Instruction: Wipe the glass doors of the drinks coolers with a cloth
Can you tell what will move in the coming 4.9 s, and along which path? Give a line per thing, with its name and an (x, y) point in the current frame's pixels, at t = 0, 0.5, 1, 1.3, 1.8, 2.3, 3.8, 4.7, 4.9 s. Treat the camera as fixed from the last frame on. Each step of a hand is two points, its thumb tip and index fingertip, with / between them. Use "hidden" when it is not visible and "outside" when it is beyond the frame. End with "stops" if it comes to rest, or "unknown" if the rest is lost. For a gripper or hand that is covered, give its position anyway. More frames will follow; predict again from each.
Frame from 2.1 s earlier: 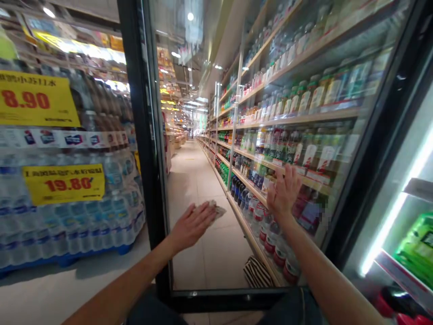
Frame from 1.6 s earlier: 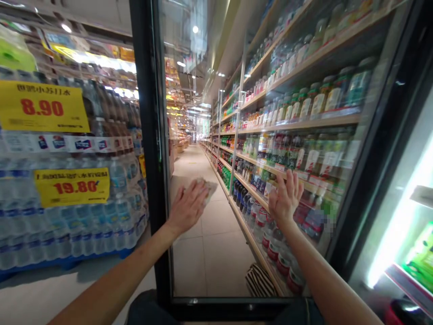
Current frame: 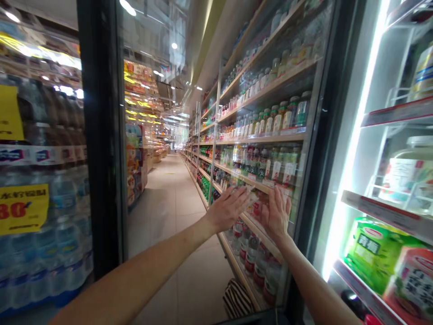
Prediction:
small whitish wiping cloth: (248, 196) (255, 215) (257, 186) (265, 204) (274, 220) (267, 185) (197, 199) (165, 139) (189, 156)
left hand: (242, 209)/(251, 198) (248, 231)/(258, 223) (252, 204)/(260, 193) (260, 213)/(269, 206) (271, 231)/(278, 224) (259, 203)/(269, 196) (186, 212)/(198, 201) (171, 163)/(171, 144) (182, 167)/(190, 152)
right hand: (265, 204)/(271, 189) (273, 224)/(278, 209) (272, 230)/(277, 214) (282, 227)/(289, 211) (299, 231)/(306, 215) (293, 229)/(299, 212) (241, 201)/(243, 184) (220, 190)/(217, 173) (221, 190)/(218, 174)

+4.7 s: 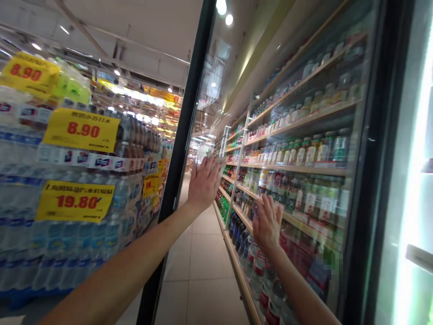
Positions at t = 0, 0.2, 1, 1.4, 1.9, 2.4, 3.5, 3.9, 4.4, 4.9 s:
small whitish wiping cloth: (218, 164) (234, 180) (256, 192) (266, 201) (252, 192) (302, 193) (298, 242) (284, 251) (260, 260) (242, 259)
left hand: (219, 185)/(222, 169) (227, 189)/(236, 177) (248, 202)/(260, 193) (260, 210)/(270, 201) (252, 209)/(250, 184) (228, 213)/(227, 194) (220, 253)/(225, 234) (205, 277)/(216, 257) (197, 284)/(210, 262) (183, 280)/(190, 255)
right hand: (256, 215)/(256, 199) (257, 215)/(257, 199) (268, 208)/(272, 191) (281, 199)/(287, 184) (259, 206)/(259, 187) (294, 200)/(296, 189) (287, 248)/(290, 232) (274, 268)/(269, 252) (256, 277)/(247, 263) (243, 274)/(235, 259)

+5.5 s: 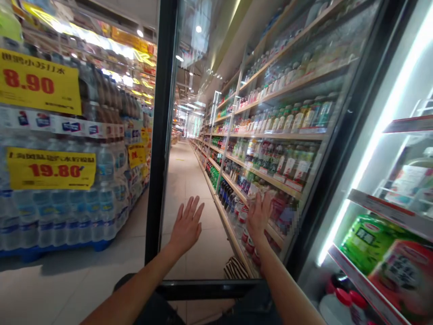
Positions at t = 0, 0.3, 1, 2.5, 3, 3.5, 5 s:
small whitish wiping cloth: (257, 194) (249, 201) (260, 194) (252, 187) (255, 174) (254, 169) (289, 150)
left hand: (200, 222)/(204, 205) (205, 222)/(210, 205) (211, 220)/(215, 203) (212, 203)/(216, 186) (210, 188)/(212, 172) (211, 176)/(211, 157) (220, 160)/(222, 144)
right hand: (251, 206)/(255, 194) (249, 211)/(249, 197) (256, 201)/(258, 188) (254, 198)/(251, 185) (254, 185)/(251, 173) (253, 180)/(249, 168) (282, 154)/(287, 141)

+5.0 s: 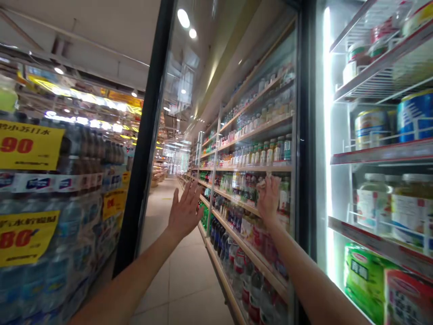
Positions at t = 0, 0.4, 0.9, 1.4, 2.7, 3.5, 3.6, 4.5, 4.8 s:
small whitish wiping cloth: (265, 185) (272, 183) (279, 169) (288, 156) (216, 130) (215, 144) (236, 138) (212, 176) (212, 177)
left hand: (201, 204)/(202, 188) (199, 198)/(201, 182) (191, 173)/(192, 159) (189, 164)/(187, 150) (181, 153)/(175, 138) (190, 157)/(176, 138) (185, 161)/(176, 139) (184, 192)/(181, 174) (172, 207)/(172, 187)
right hand: (260, 190)/(261, 177) (270, 186)/(270, 174) (274, 174)/(276, 163) (286, 160)/(286, 150) (211, 140)/(208, 128) (216, 154)/(210, 142) (229, 145)/(230, 133) (214, 190)/(205, 178) (208, 192)/(202, 180)

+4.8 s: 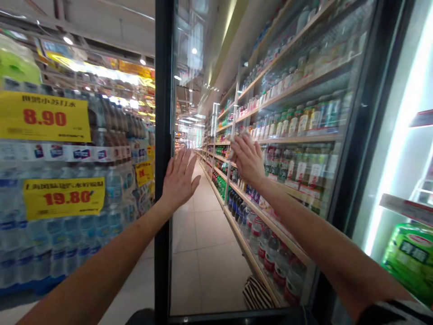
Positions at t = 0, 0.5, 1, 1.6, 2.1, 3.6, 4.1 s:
small whitish wiping cloth: (239, 144) (239, 150) (230, 164) (257, 198) (272, 193) (319, 179) (291, 185)
left hand: (198, 175)/(197, 155) (199, 184)/(195, 163) (198, 193)/(196, 172) (229, 203)/(229, 185) (243, 212)/(245, 195) (266, 199)/(270, 183) (259, 201)/(262, 183)
right hand: (234, 161)/(227, 148) (235, 168)/(230, 155) (228, 179)/(221, 168) (257, 207)/(247, 198) (272, 204)/(265, 191) (312, 188)/(317, 173) (288, 196)/(292, 181)

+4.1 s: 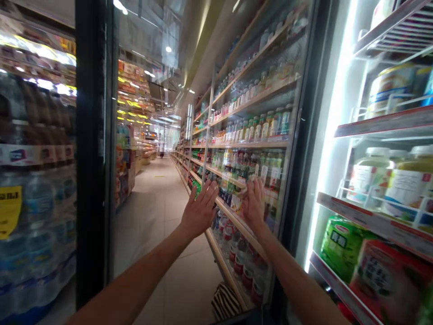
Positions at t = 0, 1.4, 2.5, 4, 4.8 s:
small whitish wiping cloth: (248, 190) (160, 208) (214, 173) (239, 191) (244, 189)
left hand: (216, 207)/(219, 189) (138, 241)/(141, 217) (168, 225)/(169, 203) (193, 218)/(190, 197) (193, 217)/(190, 196)
right hand: (246, 200)/(248, 185) (167, 215)/(153, 207) (208, 189)/(205, 176) (238, 205)/(234, 190) (244, 200)/(239, 186)

